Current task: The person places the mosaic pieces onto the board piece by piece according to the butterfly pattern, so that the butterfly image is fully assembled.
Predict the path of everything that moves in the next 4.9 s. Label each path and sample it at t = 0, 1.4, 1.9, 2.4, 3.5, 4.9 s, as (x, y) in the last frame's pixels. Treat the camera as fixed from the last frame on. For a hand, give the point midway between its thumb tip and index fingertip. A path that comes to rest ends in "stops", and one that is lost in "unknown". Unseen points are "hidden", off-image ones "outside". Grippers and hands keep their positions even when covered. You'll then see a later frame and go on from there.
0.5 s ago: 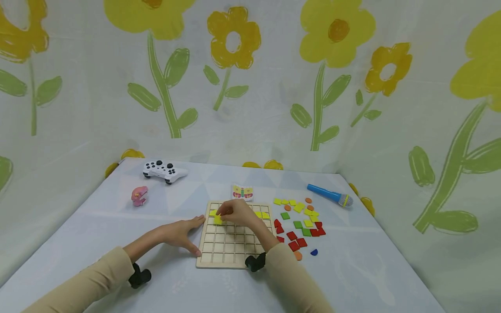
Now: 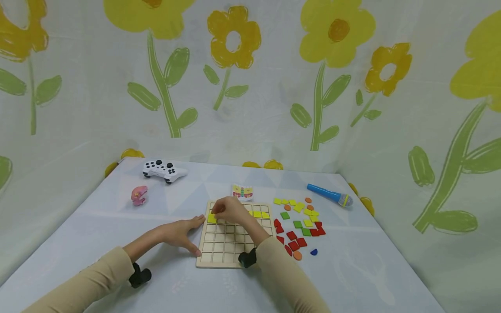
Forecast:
orange round tile: (297, 256) (297, 256) (297, 256) (297, 255) (264, 242) (221, 219)
right hand: (211, 217) (255, 225) (286, 248) (293, 257) (261, 241) (219, 218)

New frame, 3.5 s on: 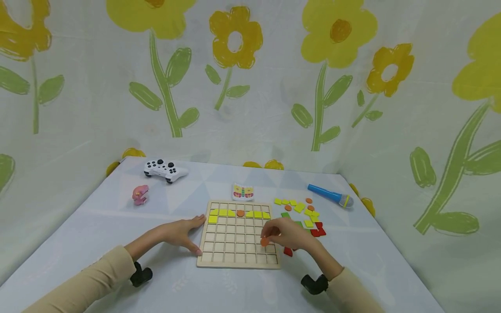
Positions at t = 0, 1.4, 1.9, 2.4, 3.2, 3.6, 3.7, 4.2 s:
orange round tile: (265, 242) (222, 219) stops
right hand: (262, 241) (220, 218) (222, 220) (249, 216) (297, 223) (306, 224) (306, 224) (303, 221)

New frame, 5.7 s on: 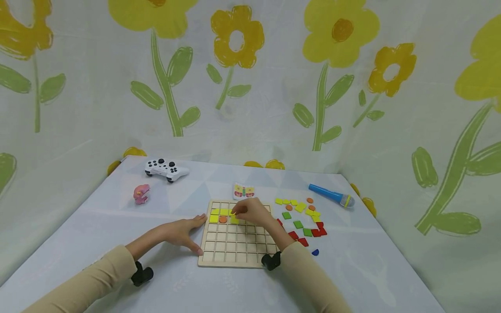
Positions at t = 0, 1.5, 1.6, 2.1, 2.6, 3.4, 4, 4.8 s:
green square tile: (287, 216) (287, 216) (287, 216) (287, 216) (288, 217) (278, 215) (250, 219) (242, 221)
right hand: (232, 216) (266, 219) (269, 219) (284, 219) (285, 220) (275, 213) (248, 216) (241, 220)

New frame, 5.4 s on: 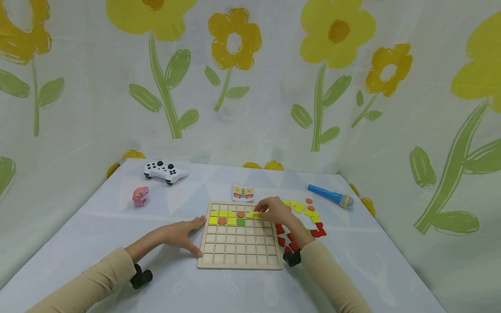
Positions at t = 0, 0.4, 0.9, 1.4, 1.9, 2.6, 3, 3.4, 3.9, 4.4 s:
yellow square tile: (279, 202) (279, 202) (279, 203) (276, 204) (273, 204) (275, 208) (264, 212) (252, 221) stops
right hand: (254, 215) (269, 209) (277, 205) (274, 204) (272, 205) (273, 207) (261, 209) (250, 218) (247, 221) (259, 218)

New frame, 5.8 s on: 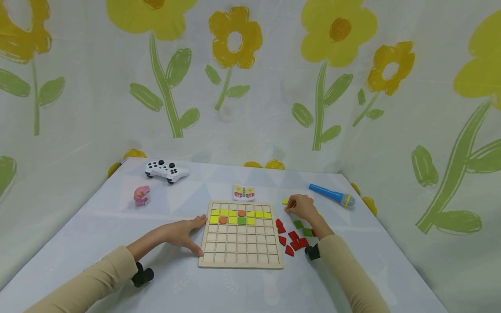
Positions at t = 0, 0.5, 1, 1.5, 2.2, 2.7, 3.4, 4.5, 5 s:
orange round tile: (288, 209) (286, 209) (279, 212) (262, 222) stops
yellow square tile: hidden hidden hidden hidden hidden hidden (300, 208) (288, 213) (271, 222)
right hand: (286, 211) (284, 212) (275, 213) (258, 221) (258, 222) (282, 214) (297, 211) (284, 212) (267, 219)

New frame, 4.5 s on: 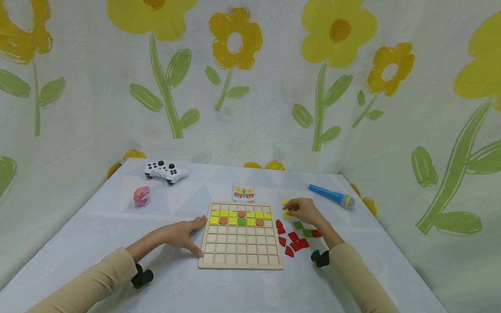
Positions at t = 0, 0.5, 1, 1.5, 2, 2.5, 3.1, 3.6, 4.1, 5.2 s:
yellow square tile: (288, 214) (271, 222) stops
yellow mosaic tile: (316, 214) (316, 214) (316, 214) (316, 214) (316, 214) (316, 214) (314, 214) (309, 212) (294, 211) (221, 225)
right hand: (284, 213) (267, 220) (265, 221) (268, 220) (294, 216) (314, 216) (313, 215) (312, 216) (291, 211) (218, 223)

